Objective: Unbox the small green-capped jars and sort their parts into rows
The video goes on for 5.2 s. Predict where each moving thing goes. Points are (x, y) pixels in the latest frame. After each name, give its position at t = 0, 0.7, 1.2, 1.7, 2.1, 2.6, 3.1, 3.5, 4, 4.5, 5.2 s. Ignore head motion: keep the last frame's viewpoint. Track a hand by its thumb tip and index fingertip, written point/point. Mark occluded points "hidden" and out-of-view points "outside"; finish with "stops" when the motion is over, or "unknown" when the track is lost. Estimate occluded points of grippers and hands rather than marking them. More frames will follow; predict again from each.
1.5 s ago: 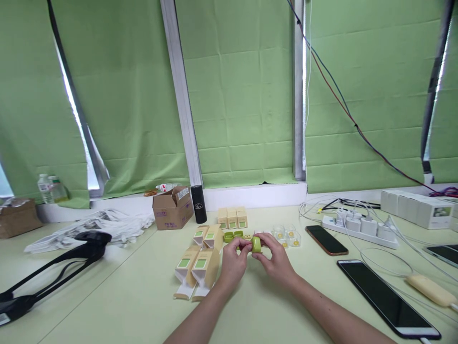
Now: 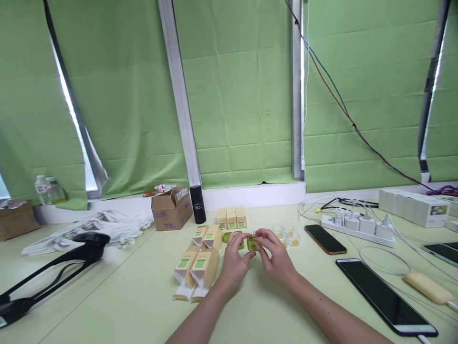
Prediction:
green jar cap: (252, 245) (254, 247) (253, 245) (253, 244) (251, 241) (247, 238) (233, 230) (232, 230) (234, 230) (235, 231) (230, 228)
left hand: (252, 253)/(252, 237) (253, 255)/(257, 241) (252, 253)/(255, 237) (251, 252)/(254, 236) (250, 250)/(249, 235) (246, 246)/(244, 231) (235, 236)/(230, 228) (234, 234)/(229, 227) (234, 233)/(233, 234) (232, 230)/(233, 238) (231, 230)/(230, 236)
right hand: (260, 246)/(251, 241) (264, 244)/(258, 250) (262, 243)/(258, 249) (262, 243)/(258, 249) (262, 243)/(258, 249) (263, 242)/(258, 247) (257, 230)/(253, 236) (251, 237)/(247, 242) (258, 247)/(255, 253) (256, 269)/(251, 269) (256, 270)/(251, 270)

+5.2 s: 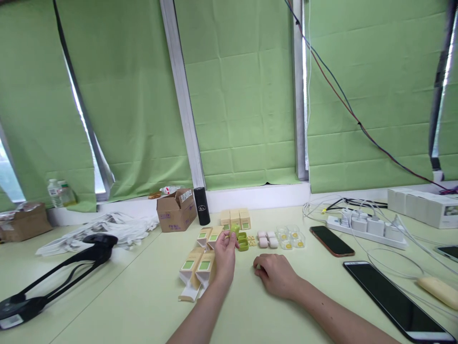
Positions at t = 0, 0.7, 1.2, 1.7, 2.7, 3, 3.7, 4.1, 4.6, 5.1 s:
green jar cap: (235, 229) (233, 244) stops
cream carton with green label: (245, 221) (245, 221) (245, 221) (245, 221) (245, 221) (245, 221) (245, 221) (244, 220) (243, 220) (255, 238)
left hand: (236, 231)/(234, 237) (225, 250)/(230, 253) (229, 252)/(234, 256) (228, 250)/(234, 255) (229, 249)/(234, 252) (245, 251)/(246, 255) (263, 274)/(268, 269) (263, 274)/(268, 268) (263, 272)/(268, 267) (242, 243)/(248, 240)
right hand: (261, 271)/(256, 271) (261, 271)/(257, 272) (262, 272)/(257, 272) (262, 272)/(256, 272) (261, 272)/(253, 265) (261, 265)/(255, 262) (255, 226)/(249, 216) (254, 224)/(247, 219) (251, 220)/(247, 214) (264, 241)/(262, 225)

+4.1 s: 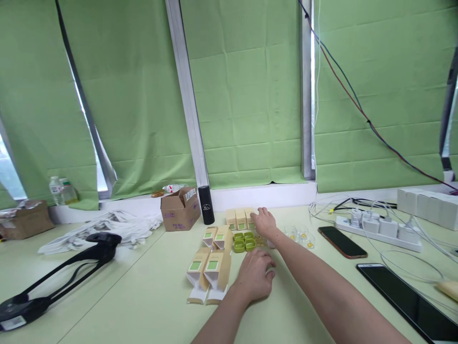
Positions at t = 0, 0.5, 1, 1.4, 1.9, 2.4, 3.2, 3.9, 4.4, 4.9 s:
cream carton with green label: (251, 220) (250, 220) (266, 239) (269, 257) (269, 258) (270, 257) (270, 255) (273, 245) stops
left hand: (273, 275)/(278, 270) (273, 274)/(277, 268) (252, 243)/(257, 240) (256, 257)/(261, 244) (258, 258)/(266, 248) (251, 262)/(258, 251) (273, 266)/(263, 248) (269, 252)/(274, 245) (270, 254)/(277, 249) (271, 255)/(279, 246)
right hand: (260, 224)/(253, 218) (258, 220)/(254, 213) (274, 241)/(272, 224) (280, 265)/(276, 242) (282, 266)/(279, 251) (286, 259)/(285, 264) (287, 256)/(286, 261) (287, 255)/(283, 240) stops

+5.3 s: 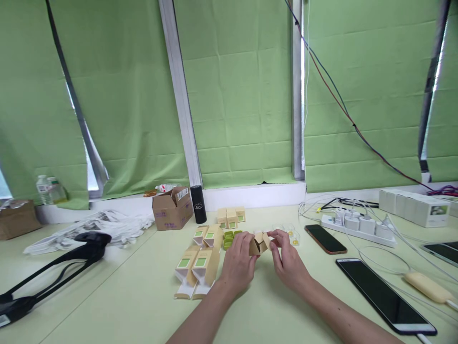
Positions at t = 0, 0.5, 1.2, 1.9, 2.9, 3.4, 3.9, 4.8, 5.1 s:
cream carton with green label: (258, 245) (259, 244) (260, 244) (259, 243) (259, 244) (257, 243) (252, 243) (244, 234) (246, 234)
small green-capped jar: hidden hidden (259, 246) (257, 245) (262, 247) (265, 246) (266, 242) (265, 261) (264, 266)
left hand: (253, 254)/(255, 237) (253, 256)/(260, 239) (252, 255)/(260, 236) (251, 254)/(256, 231) (254, 254)/(263, 235) (255, 255)/(263, 236) (252, 252)/(258, 232) (241, 233)/(234, 223) (238, 232)/(234, 225)
right hand: (273, 245)/(270, 236) (270, 248)/(265, 238) (280, 247)/(266, 240) (275, 244)/(264, 238) (268, 249)/(266, 249) (269, 243)/(270, 248) (273, 235)/(273, 240) (266, 249)/(267, 253) (266, 255)/(266, 258)

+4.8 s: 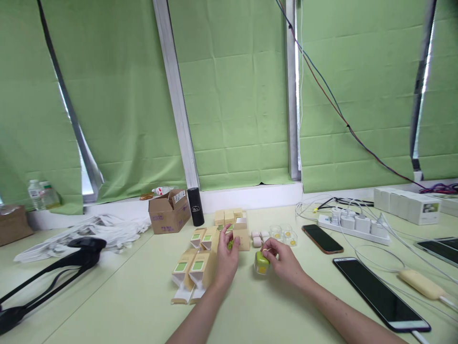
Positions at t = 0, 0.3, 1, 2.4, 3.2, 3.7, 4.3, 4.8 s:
left hand: (238, 235)/(231, 225) (235, 234)/(232, 227) (235, 234)/(236, 231) (247, 245)/(241, 230) (246, 246)/(240, 230) (247, 252)/(241, 230) (248, 244)/(242, 229) (249, 247)/(242, 228)
right hand: (264, 251)/(264, 255) (264, 257)/(263, 260) (255, 244)/(252, 241) (251, 236)/(252, 235) (250, 237)/(251, 236) (252, 234)/(252, 235) stops

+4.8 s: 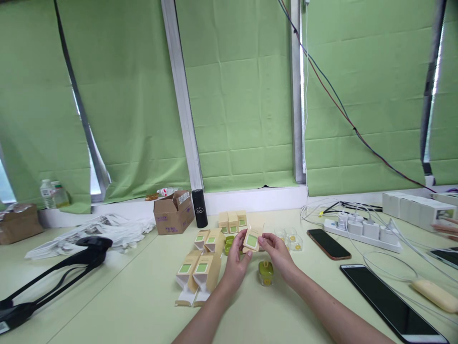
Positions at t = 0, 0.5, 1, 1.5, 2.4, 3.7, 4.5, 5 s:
cream carton with green label: (252, 239) (254, 236) (255, 235) (255, 236) (257, 244) (247, 252) (267, 202) (278, 216)
left hand: (254, 250)/(247, 231) (252, 250)/(247, 233) (247, 244)/(248, 233) (256, 246)/(248, 234) (243, 240)/(246, 250) (241, 241)/(241, 232) (243, 239)/(244, 240) (245, 242)/(248, 244)
right hand: (259, 236)/(257, 237) (261, 232)/(259, 240) (262, 231)/(260, 239) (259, 234)/(258, 248) (261, 235)/(259, 240) (268, 245)/(264, 250) (273, 210)/(278, 211) (283, 213)/(287, 211)

